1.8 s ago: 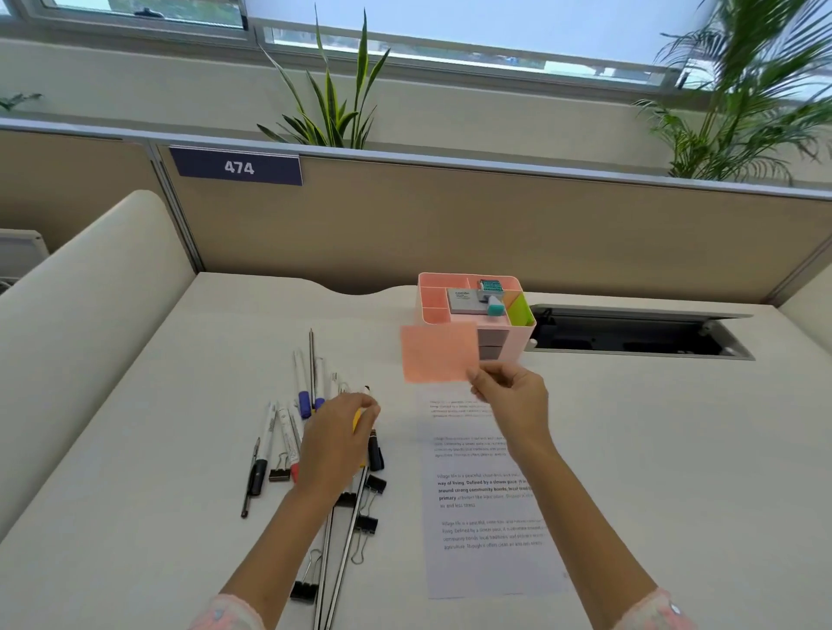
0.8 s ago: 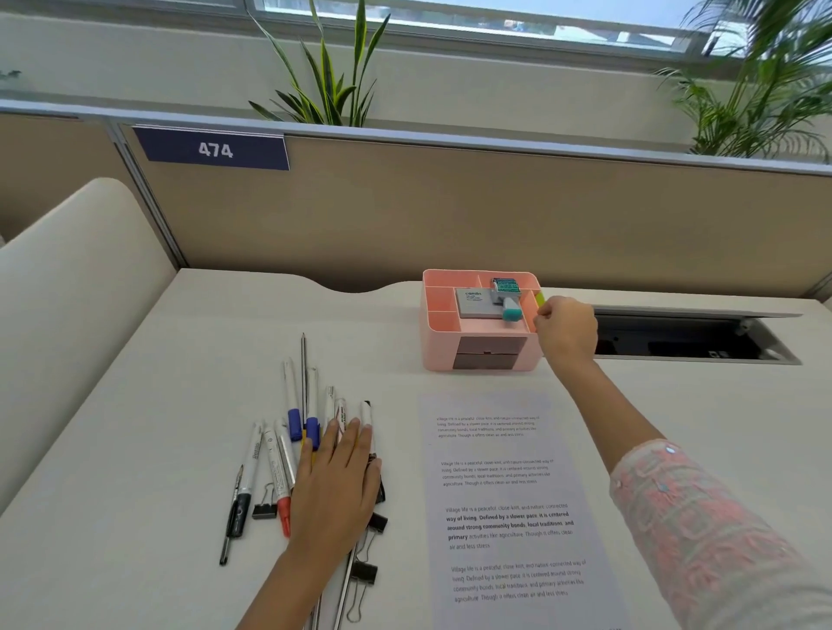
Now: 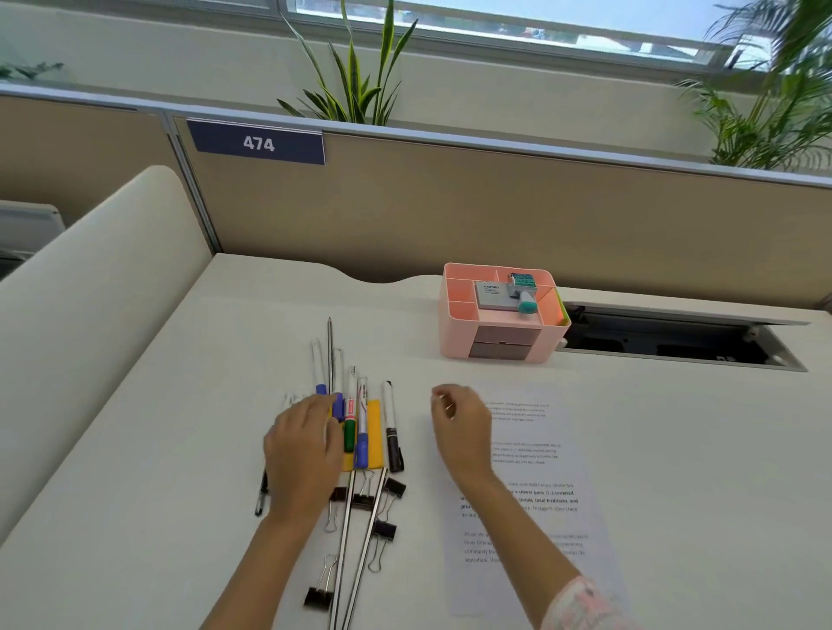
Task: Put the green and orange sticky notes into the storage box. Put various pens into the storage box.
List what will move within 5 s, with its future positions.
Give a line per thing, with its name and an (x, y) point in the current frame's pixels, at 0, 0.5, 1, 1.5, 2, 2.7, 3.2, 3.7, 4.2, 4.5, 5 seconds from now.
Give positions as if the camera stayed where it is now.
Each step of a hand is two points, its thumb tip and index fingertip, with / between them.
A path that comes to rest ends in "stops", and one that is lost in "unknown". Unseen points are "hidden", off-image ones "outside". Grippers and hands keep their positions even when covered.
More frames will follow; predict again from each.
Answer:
black-capped white marker: (391, 426) (383, 420) (474, 323) (566, 258) (540, 276) stops
black-capped white marker: (279, 435) (281, 422) (274, 422) (280, 373) (281, 369) (287, 367) (338, 374) (559, 245) (566, 271) (546, 276) (544, 276)
left hand: (330, 422)/(333, 402) (275, 449)/(273, 446) (270, 440)/(266, 428) (265, 382)/(274, 378) (266, 381)/(275, 375) (284, 374)/(291, 357) (359, 385)/(366, 371) (294, 388)/(290, 366) (302, 387)/(293, 370) (302, 387)/(294, 371) (294, 384)/(295, 375)
right hand: (439, 397)/(431, 393) (391, 441)/(402, 453) (498, 330)/(500, 320) (595, 249)/(608, 244) (550, 265)/(555, 271) (569, 287)/(570, 276) (393, 388)/(394, 375) (597, 267)/(612, 256) (587, 258)/(598, 254) (554, 266)/(561, 273) (580, 266)/(575, 266)

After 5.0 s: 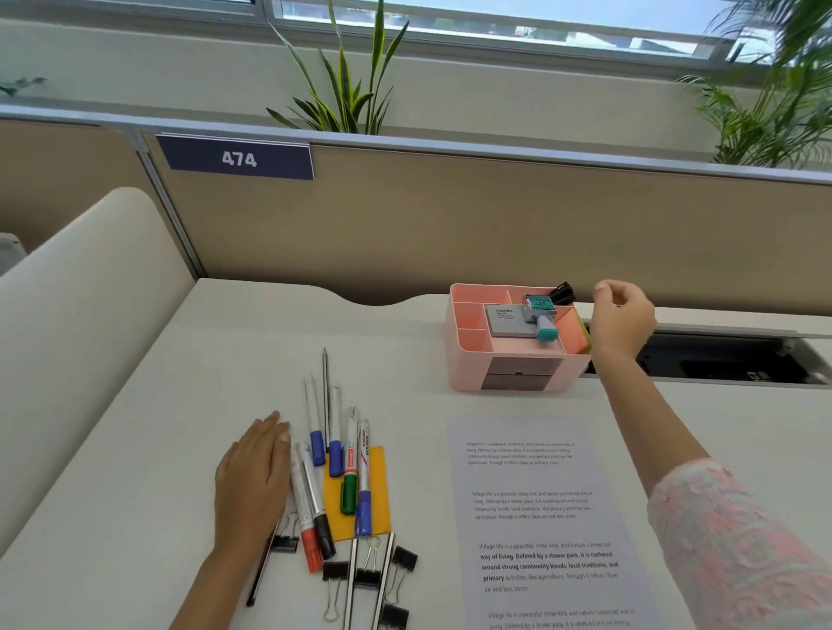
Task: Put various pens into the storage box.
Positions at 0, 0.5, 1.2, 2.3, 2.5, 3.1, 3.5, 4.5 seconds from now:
blue-capped white marker: (313, 422) (309, 426) (327, 411) (484, 277) (469, 279) (458, 286) (448, 292) (448, 292)
blue-capped white marker: (335, 431) (335, 431) (335, 431) (335, 431) (335, 431) (335, 431) (330, 436) (480, 260)
left hand: (284, 436)/(286, 422) (307, 405)/(299, 417) (333, 401)/(343, 413) (271, 453)/(272, 430) stops
right hand: (606, 288)/(599, 287) (408, 450)/(400, 434) (379, 430)/(381, 417) (489, 282)/(484, 278) (474, 283)/(466, 282) (445, 289)/(436, 286) (318, 434)/(342, 436) (486, 252)/(497, 226)

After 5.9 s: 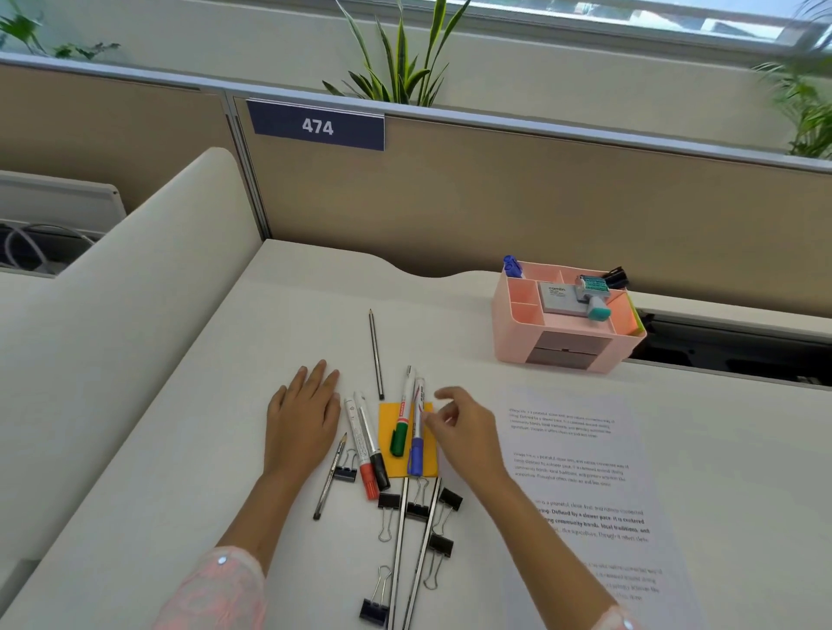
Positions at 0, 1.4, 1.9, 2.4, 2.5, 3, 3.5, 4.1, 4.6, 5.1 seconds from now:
blue-capped labeled marker: (417, 427) (550, 245) (518, 263) stops
green-capped white marker: (403, 412) (403, 412) (403, 412) (403, 412) (403, 412) (411, 404) (559, 277) (538, 296) stops
right hand: (425, 412)/(432, 396) (562, 245)/(558, 229) (535, 266)/(518, 253) (448, 341)/(454, 327) (418, 387)/(431, 370) (417, 425)/(422, 411) (583, 280)/(584, 264) (557, 292)/(546, 289) (520, 320)/(514, 301) (358, 456)/(383, 431)

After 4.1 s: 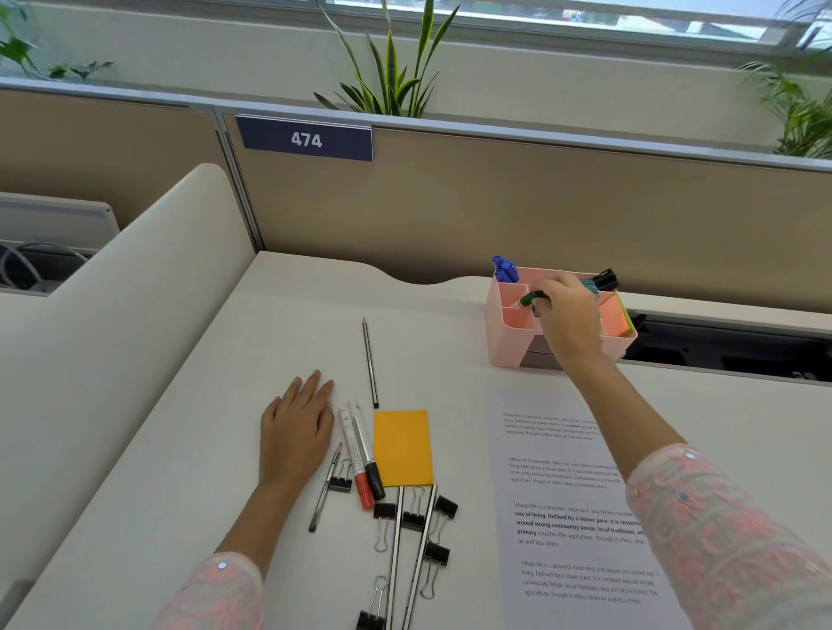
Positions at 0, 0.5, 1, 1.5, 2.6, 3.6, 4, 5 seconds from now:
red-capped white marker: (356, 460) (356, 460) (356, 460) (352, 437) (442, 492) (494, 404) (461, 394) (485, 399)
black-capped white marker: (367, 451) (367, 451) (364, 439) (364, 434) (475, 474) (678, 360) (662, 260) (609, 286)
left hand: (324, 406)/(327, 389) (324, 406)/(327, 387) (324, 407)/(327, 389) (325, 407)/(334, 395) (455, 527)/(458, 529) (522, 409)/(520, 414) (478, 384)/(481, 388) (484, 381)/(503, 387)
right hand: (546, 296)/(535, 293) (510, 325)/(503, 306) (352, 465)/(377, 440) (364, 459)/(374, 462) (487, 522)/(483, 467) (728, 339)/(747, 324) (697, 249)/(706, 236) (637, 306)/(631, 298)

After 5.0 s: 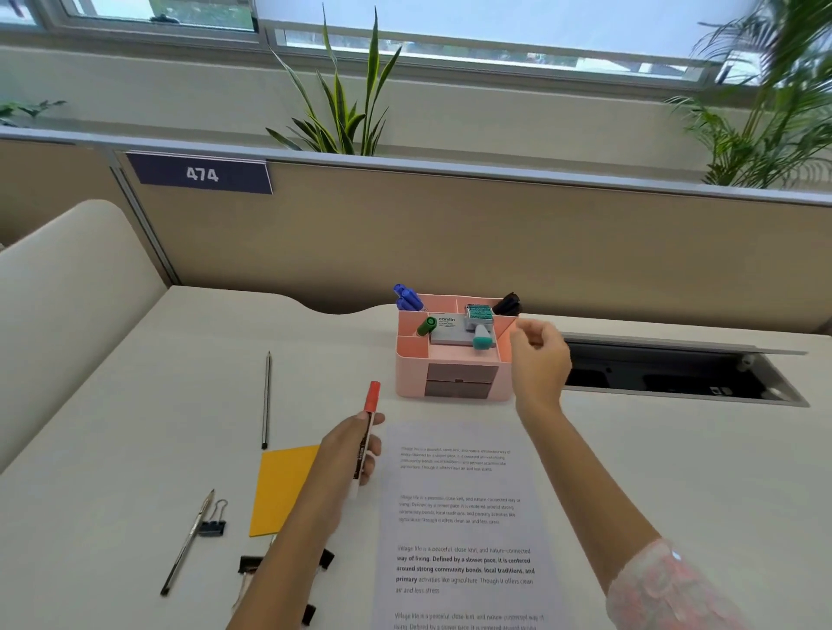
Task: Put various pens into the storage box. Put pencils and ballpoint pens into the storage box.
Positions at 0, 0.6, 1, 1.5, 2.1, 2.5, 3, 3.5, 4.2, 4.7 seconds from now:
red-capped white marker: (365, 435) (381, 423) (409, 315) (410, 330) stops
long striped pencil: outside outside outside outside outside outside (289, 583) (410, 359) (426, 350) (425, 351)
long striped pencil: outside outside outside outside outside outside outside (214, 582) (205, 585) (285, 545)
left hand: (363, 416)/(386, 421) (328, 463)/(344, 450) (168, 493)/(174, 472) (161, 507)/(183, 487) (171, 555)/(165, 547) (249, 588)/(236, 598) (240, 575)/(217, 616) (187, 551)/(194, 571) (185, 552)/(198, 555) (257, 570)/(274, 565)
right hand: (519, 331)/(514, 323) (410, 378)/(414, 367) (429, 300)/(421, 293) (420, 327)/(415, 330) (297, 505)/(318, 530) (303, 539)/(320, 548) (346, 492)/(341, 503) (452, 357)/(459, 349) (452, 349)/(450, 328) (288, 514)/(285, 507)

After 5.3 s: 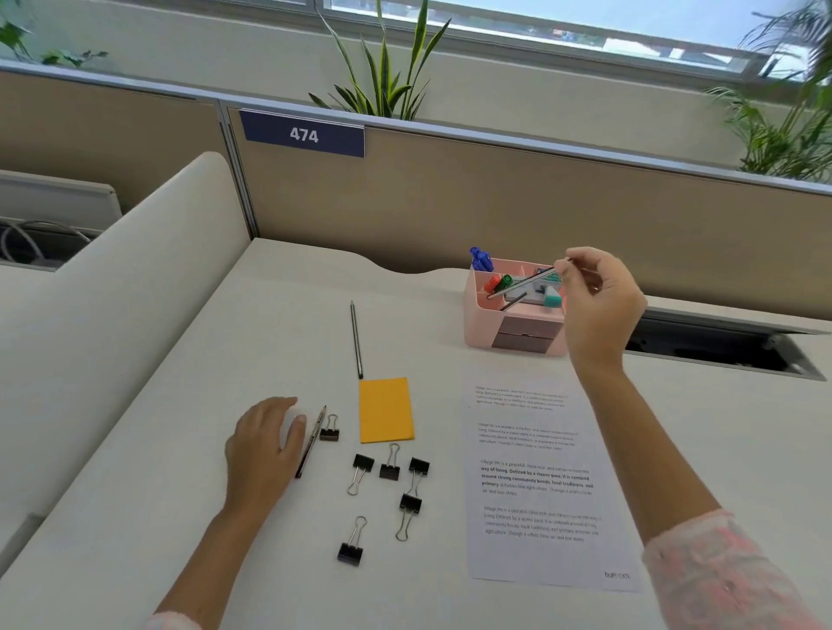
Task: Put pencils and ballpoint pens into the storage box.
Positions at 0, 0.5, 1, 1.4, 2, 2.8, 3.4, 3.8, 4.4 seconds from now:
long striped pencil: (526, 281) (511, 298) stops
long striped pencil: (356, 340) (356, 340) (356, 340) (357, 340) (389, 344) (424, 452) (426, 474) (463, 392) (514, 294)
short dark pencil: (311, 442) (311, 442) (311, 442) (311, 442) (310, 429) (339, 424) (428, 448) (380, 410) (303, 398)
left hand: (297, 419)/(295, 407) (296, 424)/(296, 411) (302, 414)/(303, 398) (304, 406)/(305, 389) (303, 428)/(306, 427) (334, 437)/(336, 421) (440, 453)/(445, 468) (382, 414)/(397, 421) (297, 414)/(311, 412)
right hand: (567, 263)/(568, 254) (525, 288)/(523, 288) (464, 315)/(466, 306) (355, 343)/(368, 344) (384, 363)/(386, 362) (421, 487)/(423, 468) (461, 441)/(463, 429) (511, 361)/(509, 353) (533, 284)/(525, 290)

